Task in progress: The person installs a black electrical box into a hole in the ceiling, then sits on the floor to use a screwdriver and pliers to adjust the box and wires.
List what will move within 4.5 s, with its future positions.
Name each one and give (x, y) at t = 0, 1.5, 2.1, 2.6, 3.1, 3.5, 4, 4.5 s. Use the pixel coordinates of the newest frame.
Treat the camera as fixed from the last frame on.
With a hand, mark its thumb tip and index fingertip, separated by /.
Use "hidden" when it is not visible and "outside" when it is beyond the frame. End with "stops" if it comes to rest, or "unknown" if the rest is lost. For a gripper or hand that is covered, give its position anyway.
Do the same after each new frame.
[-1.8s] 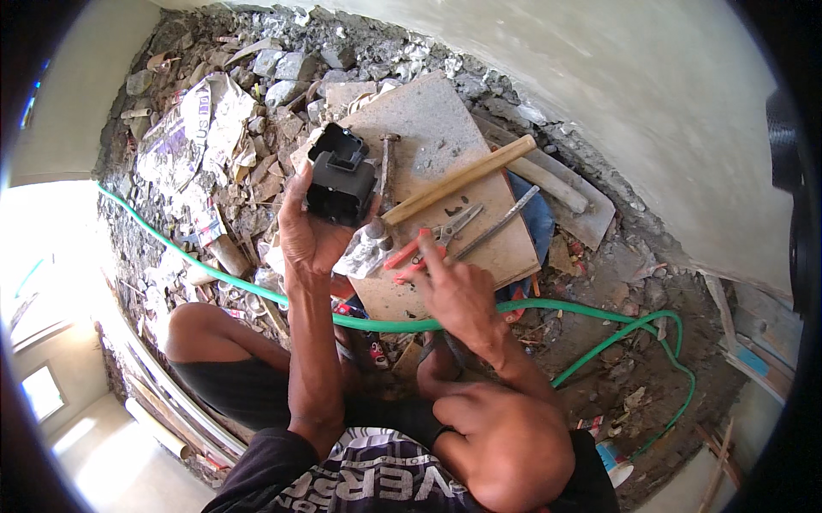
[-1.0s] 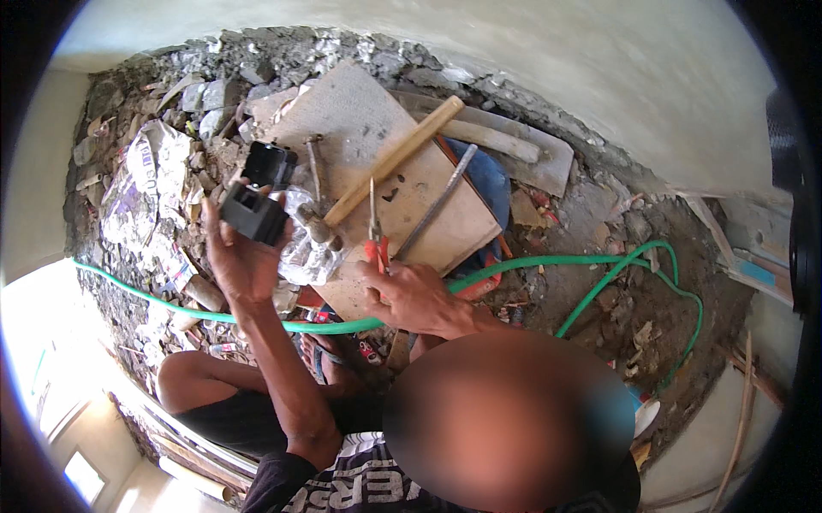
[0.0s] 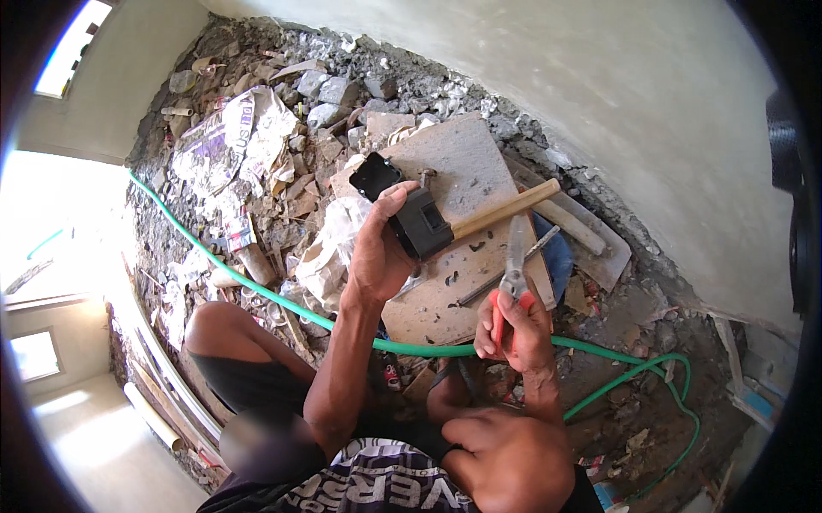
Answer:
black plastic electrical box: (420, 224) (439, 247) (435, 239) (435, 239) (436, 240) stops
red-handled metal snips: (512, 282) (551, 275) (514, 282) (511, 279) (511, 277) (513, 276) (513, 274) (520, 268)
left hand: (388, 192)/(417, 187) (409, 209)/(448, 215) (433, 210)/(434, 204) (442, 213)/(436, 209) (449, 214)/(438, 210) (455, 217)/(437, 209) (453, 218)/(440, 214) (435, 198)/(450, 206)
right hand: (507, 300)/(490, 289) (524, 281)/(516, 266) (527, 290)/(536, 276) (526, 283)/(533, 269) (528, 281)/(534, 268) (532, 273)/(536, 262) (524, 273)/(530, 257) (531, 276)/(539, 262)

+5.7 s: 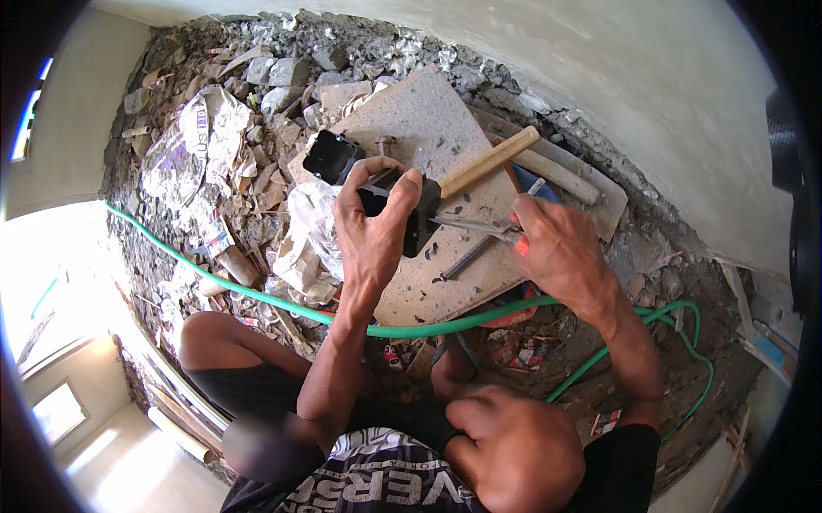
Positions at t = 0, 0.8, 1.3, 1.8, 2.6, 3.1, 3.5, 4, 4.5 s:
left hand: (411, 175)/(399, 176) (419, 185)/(400, 180) (401, 177)/(425, 186) (405, 174)/(408, 176) (422, 184)/(407, 179) (422, 185)/(405, 177) (411, 180)/(408, 176) (393, 163)/(397, 162) (396, 166)/(393, 166)
right hand: (521, 238)/(523, 216) (514, 226)/(518, 218) (491, 244)/(513, 235) (502, 245)/(511, 225) (498, 245)/(510, 228) (500, 241)/(505, 219) (493, 237)/(508, 224) (509, 240)/(517, 220) (506, 234)/(513, 221)

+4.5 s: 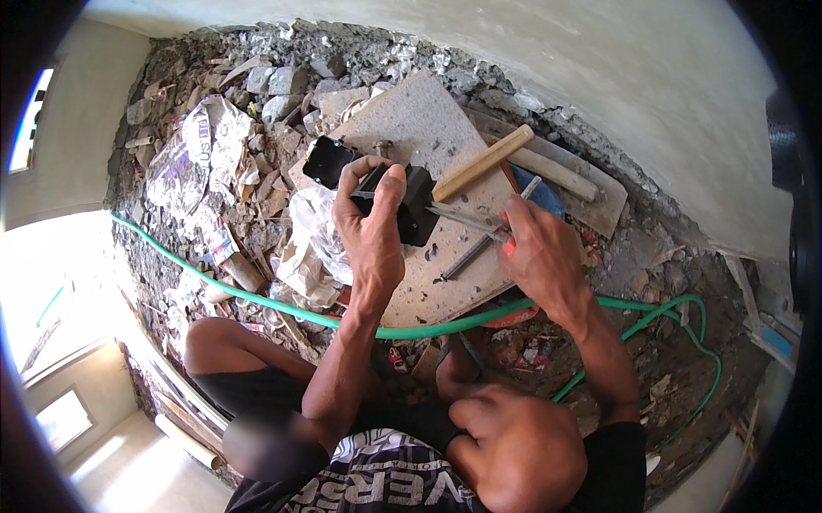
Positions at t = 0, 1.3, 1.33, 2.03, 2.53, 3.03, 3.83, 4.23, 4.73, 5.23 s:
black plastic electrical box: (405, 205) (388, 211) (391, 210) (398, 151) (431, 140) (443, 155) (455, 154) stops
red-handled metal snips: (495, 232) (518, 220) (521, 219) (451, 236) stops
orange hacksaw blade: (520, 195) (520, 195) (520, 195) (520, 195) (528, 220) (605, 227) (522, 251) (518, 251) stops
left hand: (393, 169)/(390, 169) (348, 169)/(413, 174) (346, 172)/(409, 174) (384, 152)/(373, 123) (439, 168)/(415, 123) (447, 192)/(435, 123) (460, 189)/(466, 131) stops
right hand: (506, 233)/(511, 219) (502, 233)/(521, 220) (503, 234)/(524, 217) (482, 227)/(512, 201) (549, 221)/(540, 214) (593, 243)/(589, 231) (522, 283)/(512, 222) (512, 272)/(501, 212) (493, 257)/(491, 205) (487, 234)/(477, 187)

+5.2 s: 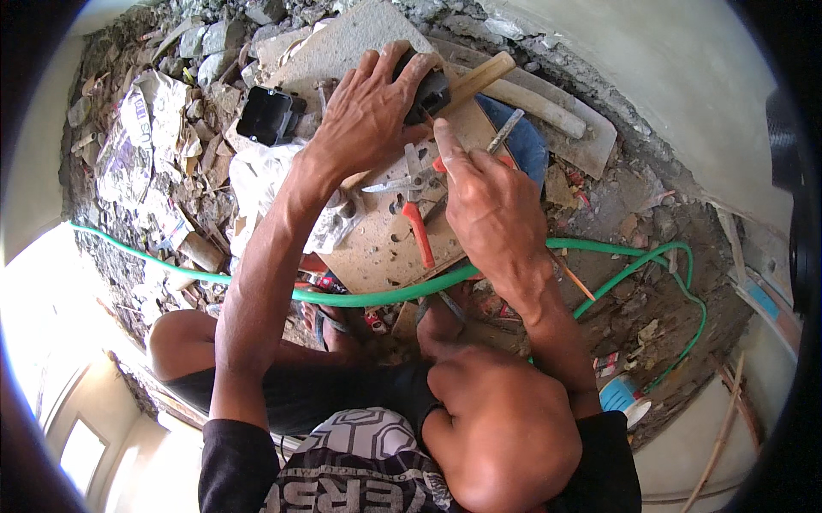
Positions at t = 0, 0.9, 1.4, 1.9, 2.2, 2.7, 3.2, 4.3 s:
right hand: (461, 179)/(445, 125) (458, 197)/(458, 139) (454, 184)/(438, 127) (447, 165)/(429, 109) (443, 174)/(439, 116) (452, 178)/(444, 118) (461, 177)/(442, 127) (467, 175)/(452, 125)

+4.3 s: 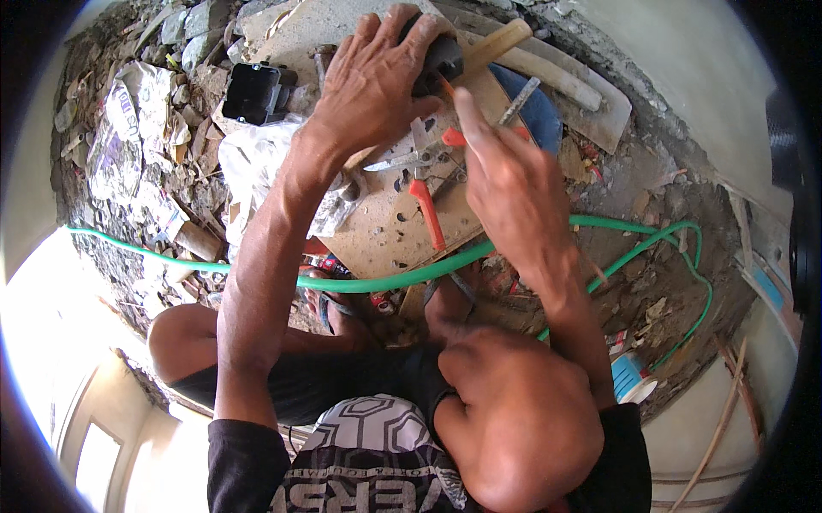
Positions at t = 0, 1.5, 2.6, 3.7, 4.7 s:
right hand: (478, 149)/(461, 95) (477, 149)/(477, 100) (482, 151)/(479, 103) (469, 142)/(461, 98) (473, 148)/(466, 106)

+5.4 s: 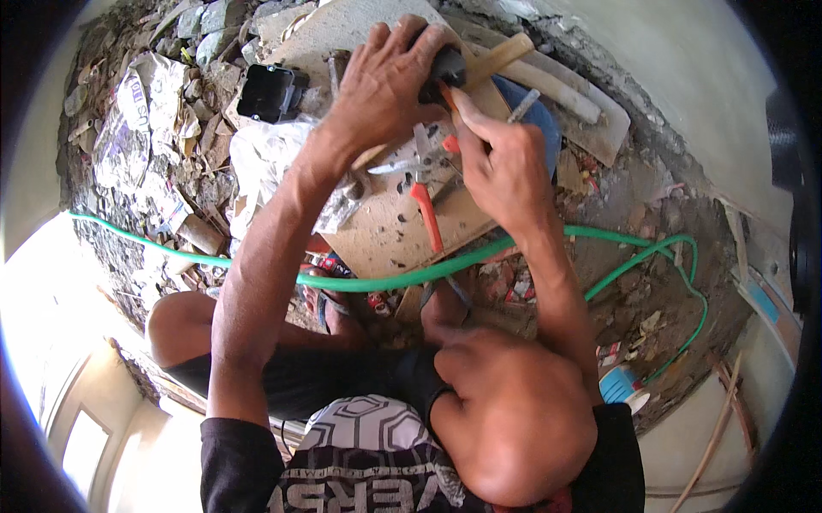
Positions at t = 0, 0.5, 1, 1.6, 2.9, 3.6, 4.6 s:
orange hacksaw blade: (495, 154) (508, 178) (508, 179) (505, 183) (492, 156) (512, 184) (509, 173)
right hand: (460, 126)/(455, 98) (477, 150)/(471, 114) (476, 146)/(468, 112) (473, 145)/(465, 112) (456, 125)/(450, 97) (472, 144)/(466, 112) (464, 153)/(450, 103)

